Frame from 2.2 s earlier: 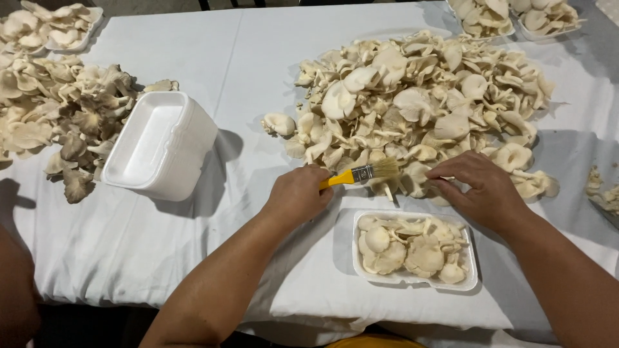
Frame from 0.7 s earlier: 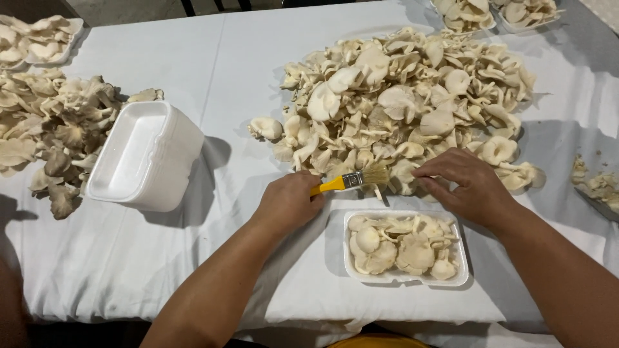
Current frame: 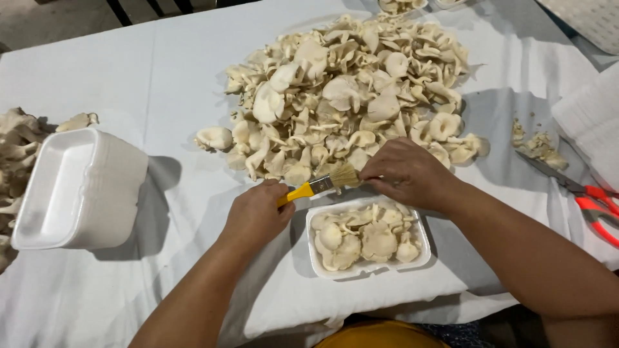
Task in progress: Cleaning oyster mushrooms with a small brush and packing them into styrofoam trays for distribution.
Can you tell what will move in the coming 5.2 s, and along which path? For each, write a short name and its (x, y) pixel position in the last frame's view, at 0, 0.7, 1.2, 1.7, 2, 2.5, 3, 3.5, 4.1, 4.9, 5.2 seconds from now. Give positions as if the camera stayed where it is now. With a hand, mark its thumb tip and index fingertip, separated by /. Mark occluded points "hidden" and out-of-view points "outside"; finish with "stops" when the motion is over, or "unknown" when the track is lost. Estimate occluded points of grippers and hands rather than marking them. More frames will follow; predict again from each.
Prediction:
yellow-handled brush: (313, 188) (307, 186) (312, 188) (309, 184) (301, 182) (315, 187) (314, 188) (305, 183) (314, 188) (303, 183) (304, 183)
tiny oyster mushroom: (369, 179) (373, 170) (364, 177) (369, 172) (375, 163) (371, 168) (369, 173) (376, 169) (368, 176) (375, 167) (375, 167)
right hand: (366, 180)/(359, 178) (373, 173)/(365, 170) (368, 179)/(361, 176) (368, 176)/(359, 173) (372, 166)/(367, 162) (368, 172)/(365, 167) (366, 178)/(360, 173) (373, 170)/(367, 167) (366, 179)/(361, 175) (374, 171)/(366, 166) (373, 170)/(365, 167)

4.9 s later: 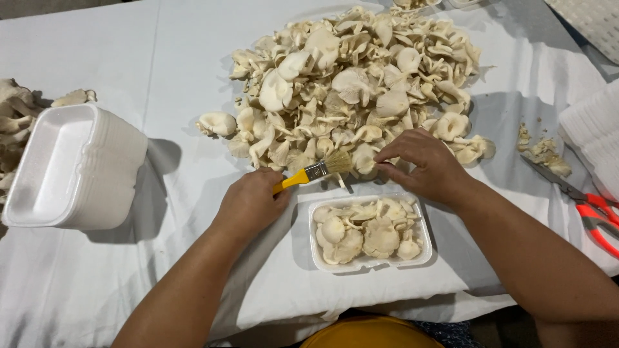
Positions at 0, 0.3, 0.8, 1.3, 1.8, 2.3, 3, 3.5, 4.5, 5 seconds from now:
yellow-handled brush: (308, 174) (308, 174) (318, 182) (311, 176) (306, 174) (319, 181) (316, 180) (307, 174) (317, 183) (312, 181)
tiny oyster mushroom: (382, 161) (382, 162) (374, 173) (380, 166) (385, 160) (373, 173) (375, 170) (381, 165) (374, 173) (376, 169)
right hand: (381, 166)/(374, 160) (380, 165)/(373, 161) (373, 174)/(366, 171) (379, 170)/(371, 166) (382, 161)/(377, 158) (372, 175)/(365, 172) (373, 173)/(368, 170) (378, 167)/(373, 164) (373, 174)/(366, 172) (376, 172)/(370, 169)

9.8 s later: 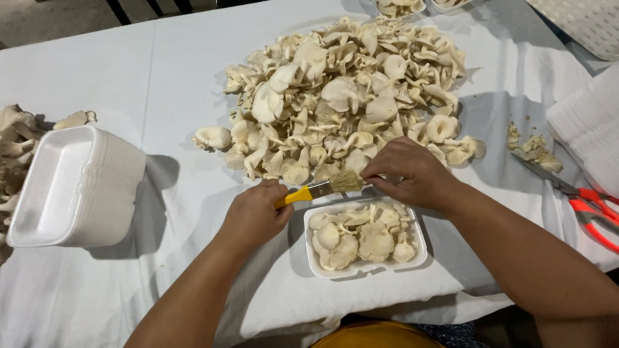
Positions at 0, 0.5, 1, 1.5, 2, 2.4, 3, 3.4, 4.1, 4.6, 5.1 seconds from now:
yellow-handled brush: (311, 192) (305, 187) (305, 187) (299, 179) (293, 174) (299, 197) (294, 185) (292, 177) (299, 182) (304, 185) (313, 195)
tiny oyster mushroom: (369, 179) (378, 170) (398, 205) (391, 212) (388, 212) hidden hidden hidden hidden hidden hidden
small round-capped oyster mushroom: hidden hidden hidden hidden hidden hidden hidden (342, 145) (387, 134) (383, 139) (372, 153)
left hand: (288, 207)/(284, 204) (287, 203)/(279, 201) (283, 205)/(280, 201) (280, 197)/(278, 199) (275, 194)/(271, 193) (272, 207)/(270, 205) (273, 203)/(274, 197) (269, 199)/(267, 199) (276, 202)/(275, 205) (279, 203)/(278, 204) (288, 207)/(285, 205)
right hand: (366, 178)/(361, 177) (376, 171)/(372, 167) (401, 206)/(397, 202) (394, 215)/(395, 210) (392, 213)/(389, 210) (372, 160)/(372, 149) (335, 160)/(324, 158) (337, 156)/(340, 152) (390, 133)/(394, 127) (382, 147)/(388, 135) (378, 155)/(373, 148)

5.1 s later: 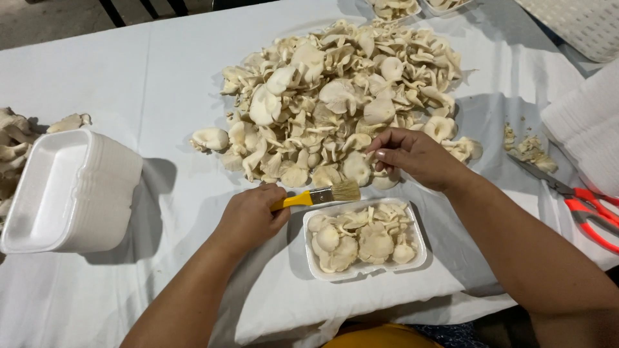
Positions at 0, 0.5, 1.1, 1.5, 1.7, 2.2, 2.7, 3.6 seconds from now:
yellow-handled brush: (312, 197) (311, 194) (309, 190) (304, 190) (306, 189) (312, 192) (304, 188) (301, 183)
small round-capped oyster mushroom: (371, 155) (368, 167) (364, 171) (370, 165) (369, 168) (362, 178) (370, 168) (369, 170)
left hand: (288, 210)/(284, 208) (288, 208)/(285, 205) (282, 207)/(281, 204) (277, 206)/(275, 204) (281, 206)/(278, 202) (287, 206)/(283, 204) (279, 205)/(276, 202) (278, 201)/(270, 203)
right hand: (377, 157)/(371, 150) (363, 179)/(367, 167) (363, 183)/(363, 170) (366, 176)/(370, 165) (365, 180)/(366, 169) (357, 190)/(360, 180) (367, 178)/(369, 168) (366, 180)/(367, 173)

